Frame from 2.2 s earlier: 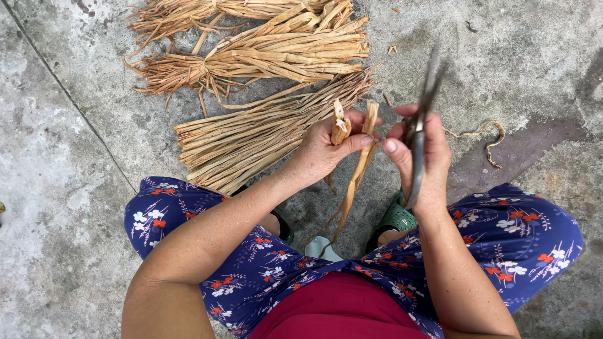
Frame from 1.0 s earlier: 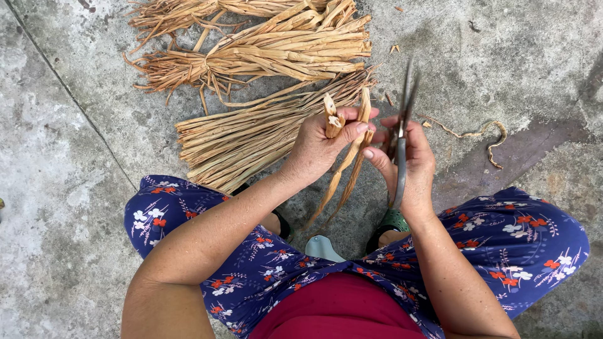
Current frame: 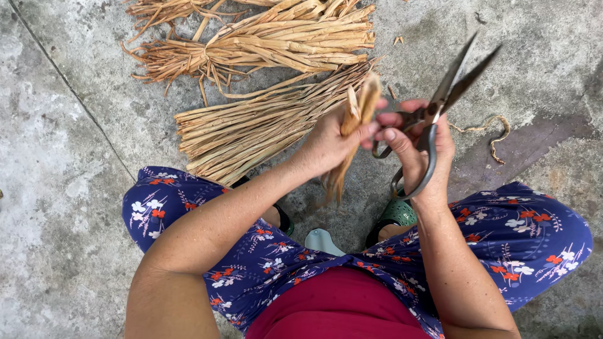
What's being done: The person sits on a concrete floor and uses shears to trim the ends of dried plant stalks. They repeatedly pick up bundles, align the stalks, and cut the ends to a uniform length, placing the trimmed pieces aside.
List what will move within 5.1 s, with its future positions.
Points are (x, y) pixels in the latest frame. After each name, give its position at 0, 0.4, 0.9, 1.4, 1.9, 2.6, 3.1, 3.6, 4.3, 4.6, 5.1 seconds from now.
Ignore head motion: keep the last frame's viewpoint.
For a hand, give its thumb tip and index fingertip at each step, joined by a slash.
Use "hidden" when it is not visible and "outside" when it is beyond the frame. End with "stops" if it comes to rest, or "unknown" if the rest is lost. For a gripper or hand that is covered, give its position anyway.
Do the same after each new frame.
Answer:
large metal shears: (432, 113) (386, 119) (516, 86) (482, 174) (476, 167) (485, 71) (452, 56) (394, 92) (414, 93) (391, 107) (395, 113)
small bunch of dried stalks: (349, 137) (352, 112) (472, 76) (502, 163) (448, 181) stops
small bunch of dried stalks: hidden hidden hidden hidden hidden (257, 114) (249, 56) (341, 103) (276, 66) (281, 68) (301, 82)
left hand: (374, 124)/(380, 103) (374, 96)/(378, 108) (335, 84)/(329, 54) (268, 144)/(260, 120) (270, 149)/(268, 128) (263, 117)/(271, 105) (267, 64)/(267, 35) (352, 139)/(352, 115) (293, 81)/(307, 87) (303, 78)/(311, 83) (319, 104)/(320, 107)
right hand: (386, 130)/(406, 106) (354, 149)/(389, 102) (493, 106)/(515, 79) (478, 177)/(490, 179) (463, 176)/(484, 167) (473, 94)/(490, 71) (429, 79)/(437, 60) (370, 120)/(376, 85) (389, 120)/(405, 71) (374, 135)/(390, 92) (377, 139)/(383, 109)

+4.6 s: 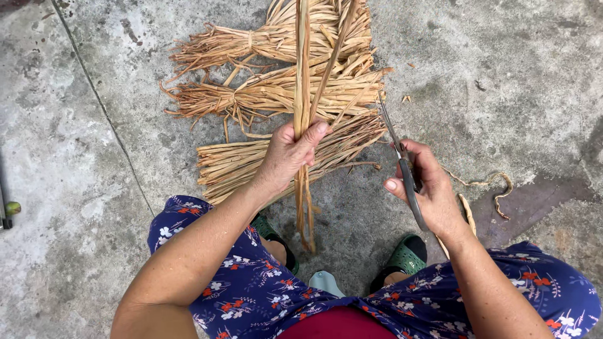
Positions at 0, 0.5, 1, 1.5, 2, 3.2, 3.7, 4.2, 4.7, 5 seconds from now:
large metal shears: (401, 158) (405, 164) (428, 157) (431, 160) (427, 166) (427, 164) (458, 150) (454, 151) (457, 155) (475, 151)
small bunch of dried stalks: (303, 118) (320, 130) (332, 138) (333, 138) (328, 143) (338, 148) (341, 153) (339, 151) (339, 157) (333, 151)
left hand: (323, 127)/(329, 131) (335, 151)/(335, 153) (338, 164)/(335, 159) (328, 146)/(334, 157) (329, 150)/(327, 153) (333, 160)/(335, 138) (328, 167)/(335, 141) (325, 167)/(330, 143) (326, 171)/(333, 146) (320, 164)/(324, 142)
right hand: (385, 183)/(400, 145) (387, 187)/(393, 159) (405, 182)/(419, 148) (409, 178)/(420, 155) (402, 187)/(419, 156) (402, 182)/(419, 156) (431, 167)/(446, 145) (427, 168)/(442, 147) (427, 173)/(444, 155) (445, 163)/(456, 154)

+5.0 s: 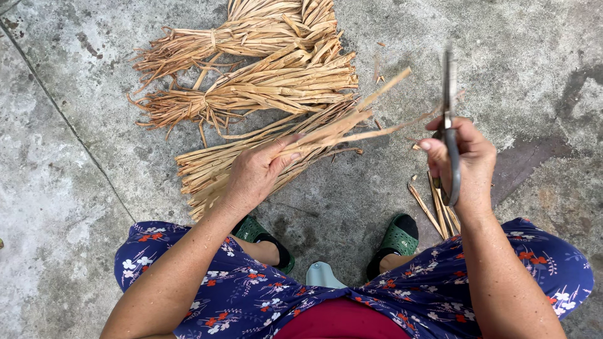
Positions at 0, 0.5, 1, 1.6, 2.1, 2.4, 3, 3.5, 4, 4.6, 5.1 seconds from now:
large metal shears: (448, 124) (425, 137) (426, 128) (371, 144) (415, 124) (378, 147) (448, 125) (423, 99) (404, 101) (407, 105) (416, 113)
small bunch of dried stalks: (309, 142) (296, 137) (273, 124) (355, 120) (374, 121) (334, 131) (229, 97) (347, 149) (337, 162) (342, 158) (345, 162)
left hand: (297, 157)/(299, 134) (288, 152)/(287, 140) (294, 144)/(288, 123) (318, 96)/(319, 77) (325, 117)/(336, 105) (282, 84)/(293, 74) (254, 86)/(242, 84) (364, 164)/(356, 140) (337, 143)/(353, 139) (357, 157)/(360, 150) (365, 165)/(368, 150)
right hand: (420, 140)/(430, 129) (404, 151)/(410, 135) (396, 149)/(405, 127) (345, 145)/(355, 124) (409, 109)/(407, 107) (376, 135)/(368, 131) (418, 126)/(438, 114) (371, 131)/(397, 96) (370, 133)/(387, 98) (370, 144)/(387, 106) (377, 144)/(394, 107)

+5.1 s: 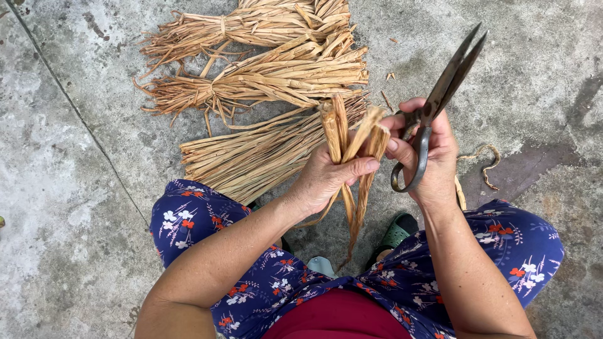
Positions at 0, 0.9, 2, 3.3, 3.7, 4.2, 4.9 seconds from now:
large metal shears: (429, 113) (432, 111) (411, 123) (401, 144) (411, 136) (414, 135) (376, 152)
small bunch of dried stalks: (352, 158) (347, 153) (337, 152) (339, 144) (346, 145) (349, 148) (325, 144)
left hand: (373, 163)/(376, 148) (361, 149)/(364, 144) (347, 136)/(354, 133) (356, 150)/(354, 140) (357, 151)/(355, 145) (364, 157)/(361, 147) (342, 137)/(342, 131)
right hand: (386, 142)/(407, 106) (391, 142)/(406, 112) (374, 146)/(396, 116) (367, 152)/(394, 129) (375, 148)/(397, 131) (369, 151)/(398, 127) (347, 180)/(369, 131)

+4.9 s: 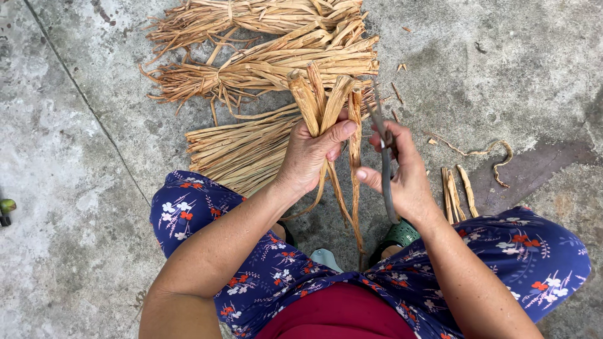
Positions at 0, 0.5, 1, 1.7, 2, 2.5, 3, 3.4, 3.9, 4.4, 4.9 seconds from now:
large metal shears: (384, 146) (373, 147) (374, 145) (419, 130) (447, 123) (463, 108) (446, 113) (461, 115) (384, 152) (377, 148) (405, 137)
small bunch of dried stalks: (332, 137) (337, 142) (335, 143) (346, 146) (352, 151) (355, 157) (361, 153) (368, 154) (335, 137) (333, 139) (339, 142)
left hand: (350, 129)/(350, 123) (355, 133)/(355, 125) (354, 131)/(355, 124) (367, 144)/(367, 139) (375, 154)/(373, 136) (367, 148)/(376, 156) (382, 164)/(381, 152) (383, 169)/(379, 161) (356, 131)/(358, 124) (355, 131)/(357, 127) (361, 135)/(364, 132)
right hand: (354, 174)/(378, 124) (345, 178)/(367, 137) (350, 169)/(362, 148) (374, 148)/(392, 126) (390, 142)/(420, 115) (417, 145)/(428, 108) (396, 147)/(412, 112) (405, 133)/(427, 108) (356, 175)/(376, 131) (349, 174)/(372, 145) (369, 154)/(388, 135)

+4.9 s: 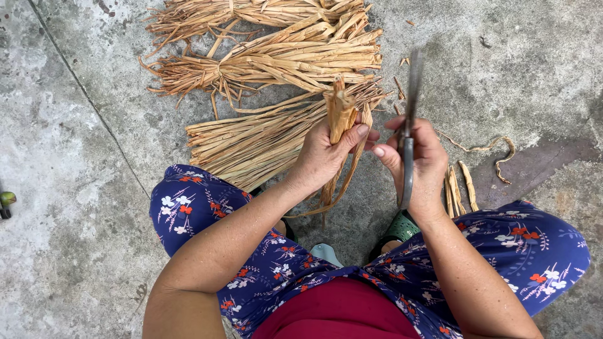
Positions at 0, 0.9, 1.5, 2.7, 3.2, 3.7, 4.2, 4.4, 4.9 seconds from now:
large metal shears: (408, 132) (434, 120) (413, 128) (425, 135) (431, 126) (444, 124) (413, 148) (401, 134) (586, 187)
small bunch of dried stalks: (341, 137) (364, 142) (341, 139) (348, 143) (371, 157) (360, 150) (347, 139) (373, 129) (507, 154)
left hand: (363, 130)/(366, 127) (382, 159)/(377, 143) (367, 132)/(371, 127) (371, 132)/(374, 123) (395, 172)/(392, 137) (380, 164)/(373, 149) (376, 134)/(365, 134) (387, 107)/(394, 88) (423, 140)/(410, 82)
right hand: (371, 149)/(390, 129) (386, 146)/(407, 122) (375, 157)/(400, 109) (377, 144)/(402, 126) (387, 139)/(410, 117) (415, 133)/(425, 95) (384, 151)/(394, 113) (365, 163)/(392, 113) (534, 143)/(567, 127)

